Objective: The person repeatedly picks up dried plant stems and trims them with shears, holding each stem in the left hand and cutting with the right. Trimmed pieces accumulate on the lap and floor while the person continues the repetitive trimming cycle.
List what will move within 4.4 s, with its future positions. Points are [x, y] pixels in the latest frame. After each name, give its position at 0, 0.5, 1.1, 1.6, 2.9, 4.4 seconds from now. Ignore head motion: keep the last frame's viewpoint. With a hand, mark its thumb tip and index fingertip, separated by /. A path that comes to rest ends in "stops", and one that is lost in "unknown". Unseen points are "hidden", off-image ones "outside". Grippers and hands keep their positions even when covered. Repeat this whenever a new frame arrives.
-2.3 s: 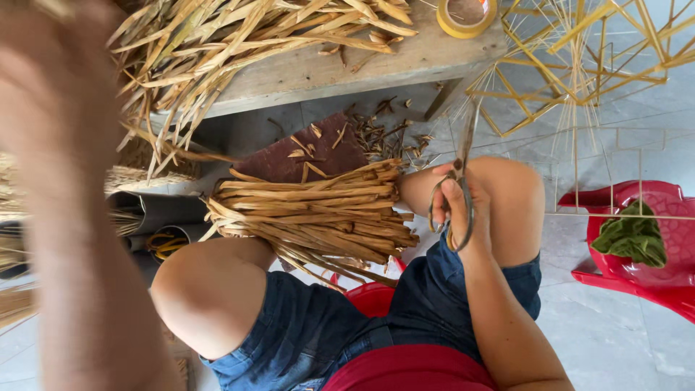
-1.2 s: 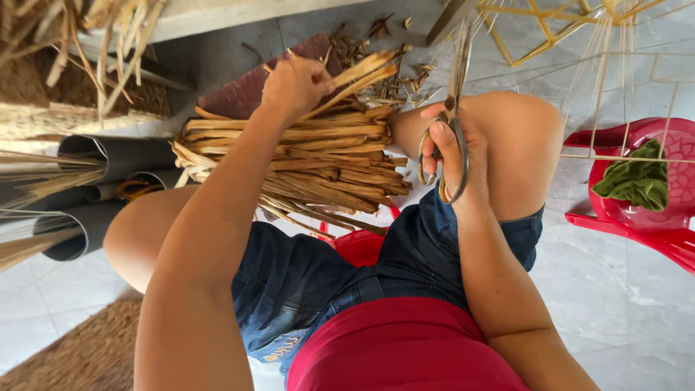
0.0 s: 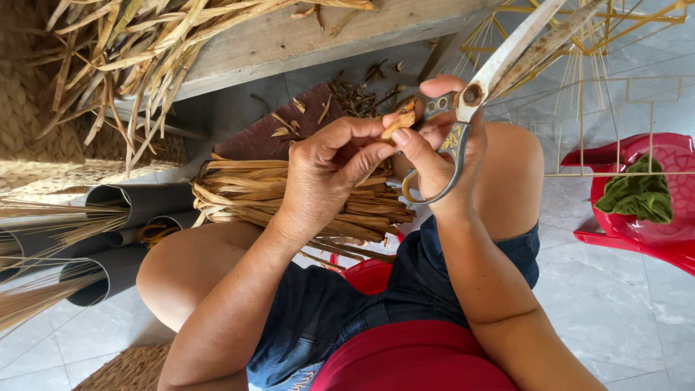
large metal shears: [470, 100] [392, 149] [398, 144] [497, 113] [427, 147] [473, 114]
dried tan plant stem: [395, 126] [363, 114] [376, 126] [411, 141] [349, 123] hidden
left hand: [384, 149]/[384, 134] [360, 126]/[361, 116] [376, 128]/[375, 125] [396, 155]/[406, 157] [343, 151]/[352, 168] unknown
right hand: [394, 130]/[428, 89] [360, 187]/[380, 124] [374, 173]/[385, 146] [432, 138]/[457, 101] [415, 187]/[422, 132] [461, 134]/[453, 121]

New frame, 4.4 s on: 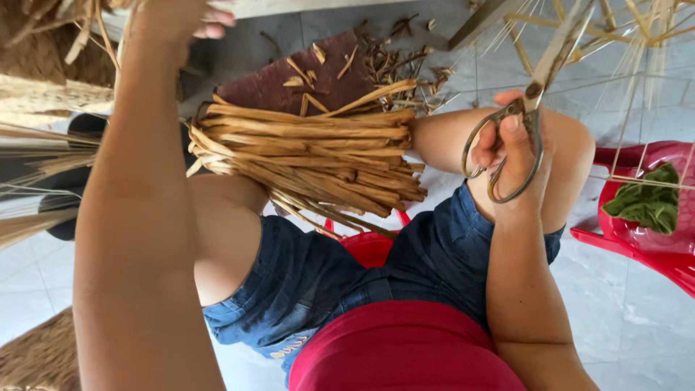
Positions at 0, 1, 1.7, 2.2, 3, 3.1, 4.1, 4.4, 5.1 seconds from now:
large metal shears: [532, 98] [567, 94] [569, 37] [533, 65] [433, 116] [434, 116] [609, 181] [667, 233] [464, 160]
dried tan plant stem: [353, 105] [462, 52] [461, 87] [436, 100] [414, 106] [416, 106] [490, 142] [484, 159] outside
right hand: [513, 119]/[503, 101] [519, 123]/[538, 83] [480, 79]/[526, 23] [448, 98]/[494, 50] [404, 164]/[418, 102] [405, 161]/[419, 108] [594, 162]/[654, 130] [679, 239]/outside [433, 194]/[454, 141]

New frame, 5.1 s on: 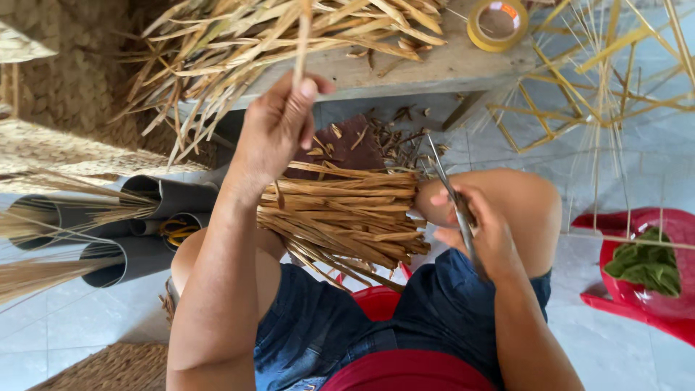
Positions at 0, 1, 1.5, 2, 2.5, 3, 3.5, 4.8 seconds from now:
large metal shears: [456, 206] [354, 225] [408, 105] [434, 122] [455, 134] [495, 119] [455, 143] [421, 168]
dried tan plant stem: [298, 87] [313, 139] [252, 108] hidden hidden hidden hidden hidden
dried tan plant stem: hidden hidden [312, 168] [312, 168] [340, 169] [424, 143] [444, 134] [411, 142]
left hand: [311, 89]/[329, 95] [298, 94]/[351, 112] [42, 71]/[78, 70] [259, 107]/[255, 96] [342, 165]/[338, 161] [397, 171]/[386, 162] [431, 154]/[432, 133] [405, 134]/[406, 134]
right hand: [433, 235]/[447, 191] [341, 255]/[342, 224] [411, 122]/[414, 85] unknown

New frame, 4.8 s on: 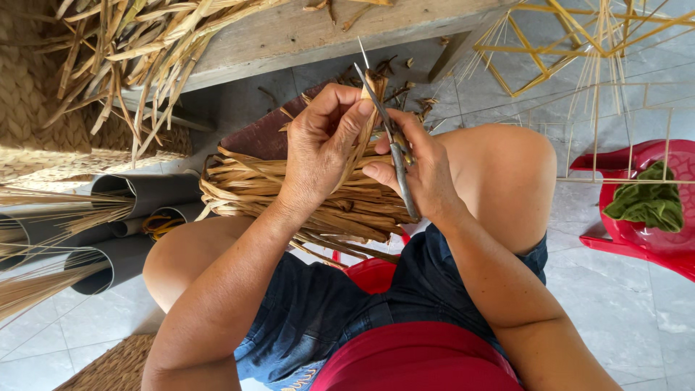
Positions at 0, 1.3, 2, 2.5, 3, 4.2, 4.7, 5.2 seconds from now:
large metal shears: [393, 141] [572, 113] [384, 223] [446, 133] [471, 133] [333, 197] [364, 154] [398, 105]
dried tan plant stem: [364, 125] [405, 123] [212, 145] [328, 74] [376, 119] [112, 151] hidden hidden
left hand: [367, 106]/[370, 105] [337, 87]/[362, 95] outside [310, 98]/[335, 76] [339, 133]/[353, 120] outside outside [255, 94]/[246, 94]
right hand: [362, 172]/[382, 115] [530, 120]/[549, 88] [389, 237]/[369, 207] [426, 166]/[430, 120] [448, 161]/[451, 123] [337, 214]/[329, 181] unknown

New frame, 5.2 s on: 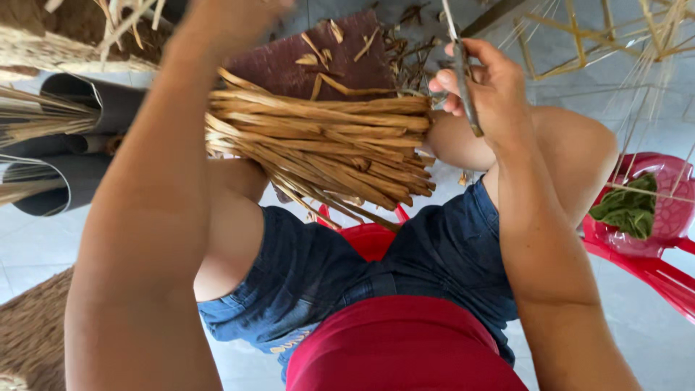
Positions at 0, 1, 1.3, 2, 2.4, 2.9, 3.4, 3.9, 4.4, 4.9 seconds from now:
large metal shears: [459, 60] [620, 36] [583, 61] [588, 65] [608, 61] [566, 78] [567, 73] [481, 88] [475, 89] [508, 77]
dried tan plant stem: hidden [487, 83] [509, 78] [506, 87] [502, 64] [477, 102] [469, 84] [461, 85] [464, 90] [463, 99]
left hand: [281, 5]/[267, 3] [448, 106]/[442, 102] [499, 101]/[500, 70] [498, 102]/[500, 83] [497, 76]/[506, 58] [495, 81]/[496, 67] [486, 66]/[496, 40] [473, 53]/[478, 34] [480, 52]/[478, 46] [485, 63]/[487, 52]
right hand: [445, 77]/[450, 51] [555, 66]/[592, 20] [513, 85]/[562, 43] [514, 88]/[585, 32] [524, 99]/[588, 30] [495, 98]/[555, 48] [496, 104]/[545, 48] [437, 132]/[478, 54] [433, 128]/[469, 71] [449, 122]/[474, 81]

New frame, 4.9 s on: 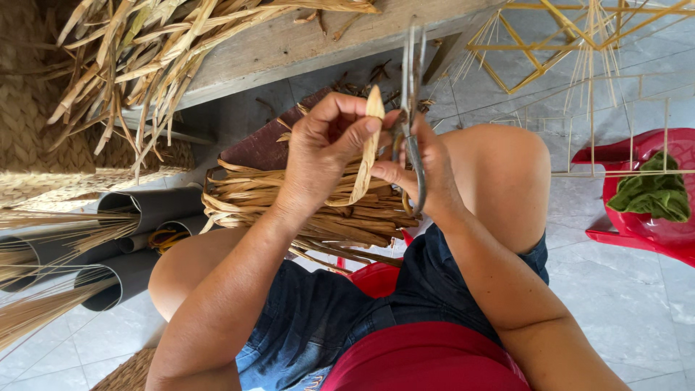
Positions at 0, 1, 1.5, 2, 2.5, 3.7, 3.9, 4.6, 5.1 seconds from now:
large metal shears: [408, 122] [415, 224] [422, 176] [471, 129] [465, 136] [386, 101] [374, 96] [457, 78] [472, 95]
dried tan plant stem: [368, 150] [257, 126] [217, 61] [337, 111] [329, 102] hidden hidden hidden hidden
dried tan plant stem: hidden hidden hidden hidden hidden hidden hidden [338, 114] [399, 129]
left hand: [373, 121]/[374, 113] [133, 18]/[161, 12] [217, 56]/[249, 49] [319, 130]/[339, 124] [320, 116]/[345, 125] [55, 85]/[72, 91] unknown
right hand: [375, 166]/[385, 131] [397, 239]/[389, 212] [403, 206]/[404, 164] [458, 160]/[448, 115] [444, 157]/[435, 132] [347, 38]/[348, 5] [355, 100]/[358, 80] [427, 97]/[445, 68] [413, 126]/[436, 89]

